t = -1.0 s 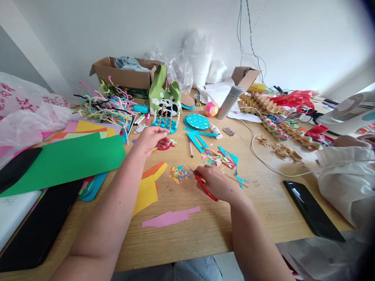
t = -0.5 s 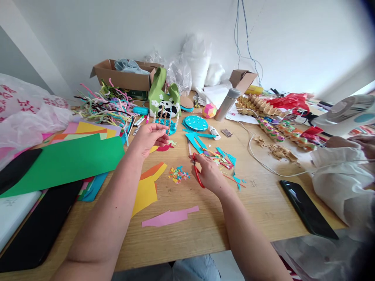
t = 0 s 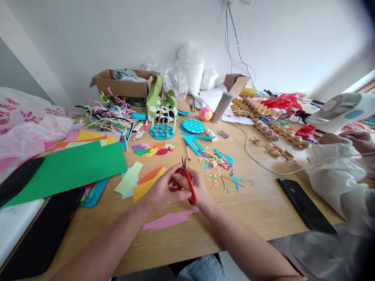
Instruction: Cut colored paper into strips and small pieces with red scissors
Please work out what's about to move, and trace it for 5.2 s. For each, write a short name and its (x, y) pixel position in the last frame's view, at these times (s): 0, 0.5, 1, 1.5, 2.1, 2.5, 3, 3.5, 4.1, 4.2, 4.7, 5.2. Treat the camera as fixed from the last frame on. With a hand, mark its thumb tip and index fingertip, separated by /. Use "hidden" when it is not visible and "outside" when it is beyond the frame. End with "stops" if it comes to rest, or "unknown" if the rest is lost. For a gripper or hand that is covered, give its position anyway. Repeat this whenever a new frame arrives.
red scissors: (189, 182) (174, 179) (153, 163) (156, 164) (158, 166) (123, 153) (129, 158) (167, 180) (194, 167) (202, 170) (206, 176) (201, 180)
left hand: (190, 194)/(186, 166) (183, 196)/(179, 172) (163, 174)/(159, 159) (165, 177)/(161, 160) (168, 182)/(162, 160) (139, 157)/(126, 146) (123, 163)/(133, 154) (182, 202)/(172, 169) (179, 197)/(170, 165) (175, 189)/(169, 166) (167, 180)/(168, 168) (129, 182)/(135, 172)
right hand: (171, 176)/(175, 179) (162, 184)/(166, 184) (239, 148)/(227, 154) (282, 154)/(262, 153) (241, 148)/(228, 153) (199, 154)/(194, 156) (213, 151)/(210, 147) (176, 182)/(173, 178) (191, 170)/(193, 174) (201, 170)/(206, 174) (208, 176)/(210, 181) (202, 171)/(211, 177)

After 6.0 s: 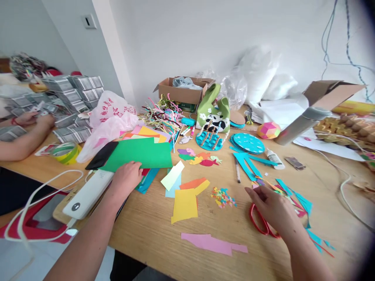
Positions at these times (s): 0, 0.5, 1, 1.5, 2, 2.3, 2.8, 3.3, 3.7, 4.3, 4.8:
red scissors: (261, 217) (261, 217) (261, 217) (261, 217) (261, 217) (261, 217) (261, 217) (261, 217) (261, 217) (259, 214) (292, 202)
large green paper: (141, 154) (134, 131) (120, 119) (113, 111) (103, 110) (123, 117) (143, 145) (143, 149) stops
red paper sheet: (145, 172) (145, 172) (145, 172) (132, 156) (138, 149) (163, 130) (208, 139) (212, 159) (212, 163) (193, 154) (195, 155)
left hand: (140, 169)/(141, 169) (117, 142)/(115, 146) (106, 132)/(104, 132) (97, 124)/(95, 121) (93, 122)/(87, 114) (117, 128)/(116, 121) (154, 160)/(152, 157) (214, 165)/(214, 158) (212, 170)/(208, 160) (200, 161)/(193, 151) (201, 163)/(195, 153)
right hand: (246, 189)/(254, 199) (247, 188)/(254, 198) (226, 189)/(225, 191) (138, 160)/(145, 150) (146, 145)/(148, 143) (171, 129)/(173, 129) (219, 140)/(225, 142) (233, 167)/(235, 169) (245, 179)/(243, 185) (262, 213)/(267, 213) (284, 200)/(283, 197)

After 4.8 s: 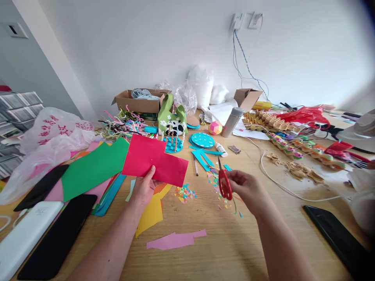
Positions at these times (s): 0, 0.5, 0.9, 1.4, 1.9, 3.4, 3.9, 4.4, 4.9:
red scissors: (224, 180) (211, 171) (208, 173) (212, 178) (212, 180) (202, 192) stops
red paper sheet: (154, 161) (163, 168) (166, 172) (177, 192) (181, 197) (172, 183) stops
left hand: (157, 166)/(153, 159) (164, 171)/(162, 164) (164, 173)/(163, 167) (174, 185)/(174, 182) (177, 185)/(178, 186) (168, 173)/(165, 172) (168, 174)/(167, 173) stops
right hand: (219, 180)/(221, 178) (213, 167)/(209, 168) (209, 174)/(208, 163) (207, 174)/(206, 167) (202, 177)/(205, 169) (189, 186)/(196, 194) (190, 185)/(198, 193) (188, 187)/(199, 193) (190, 184)/(197, 193)

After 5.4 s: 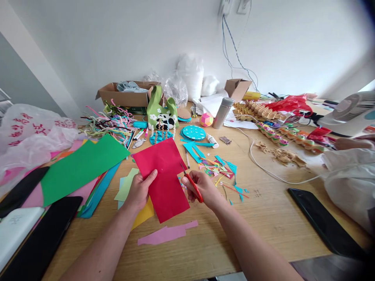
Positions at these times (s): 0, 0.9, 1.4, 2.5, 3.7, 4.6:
red paper sheet: (163, 180) (164, 179) (165, 180) (168, 185) (169, 190) (170, 193)
left hand: (159, 171)/(159, 168) (159, 171)/(160, 169) (161, 173)/(162, 170) (164, 176)/(166, 174) (166, 178)/(169, 175) (168, 180)/(172, 177)
right hand: (178, 179)/(188, 185) (179, 178)/(188, 185) (179, 177)/(188, 184) (181, 176)/(190, 182) (183, 174)/(191, 182) (184, 171)/(191, 180)

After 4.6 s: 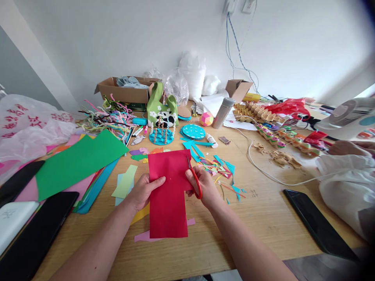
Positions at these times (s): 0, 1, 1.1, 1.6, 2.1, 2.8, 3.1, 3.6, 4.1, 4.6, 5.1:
red scissors: (195, 180) (196, 179) (197, 179) (201, 175) (189, 184) stops
red paper sheet: (169, 191) (169, 195) (169, 195) (169, 194) (159, 174) (162, 176) (162, 176) (164, 177) (163, 176) (163, 176) (165, 180)
left hand: (167, 178)/(170, 175) (169, 180)/(172, 178) (169, 180)/(172, 178) (168, 180)/(171, 179) (156, 165)/(155, 163) (159, 168)/(159, 164) (160, 168)/(160, 165) (161, 169)/(161, 166) (161, 169)/(162, 166) (161, 169)/(161, 166) (162, 170)/(163, 169)
right hand: (184, 169)/(190, 179) (185, 169)/(193, 179) (185, 168)/(193, 179) (192, 164)/(194, 178) (176, 180)/(185, 185) (176, 180)/(187, 186) (176, 181)/(187, 186) (175, 182)/(188, 186) (175, 181)/(188, 186) stops

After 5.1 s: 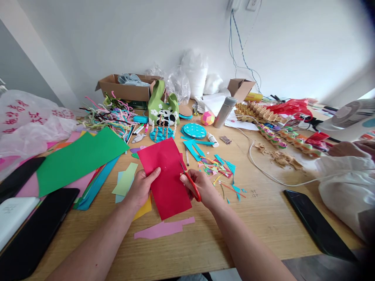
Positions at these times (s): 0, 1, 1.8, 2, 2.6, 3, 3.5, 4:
red paper sheet: (165, 178) (168, 182) (168, 185) (169, 187) (169, 190) (170, 192) (170, 193) (169, 195)
left hand: (163, 168)/(164, 167) (165, 172)/(168, 168) (167, 173)/(169, 171) (169, 175)/(170, 174) (169, 176)/(173, 173) (170, 177)/(174, 174) (171, 178)/(176, 176) (171, 179)/(175, 177)
right hand: (177, 177)/(187, 183) (179, 175)/(188, 182) (180, 174)/(189, 182) (182, 173)/(189, 182) (182, 172)/(190, 181) stops

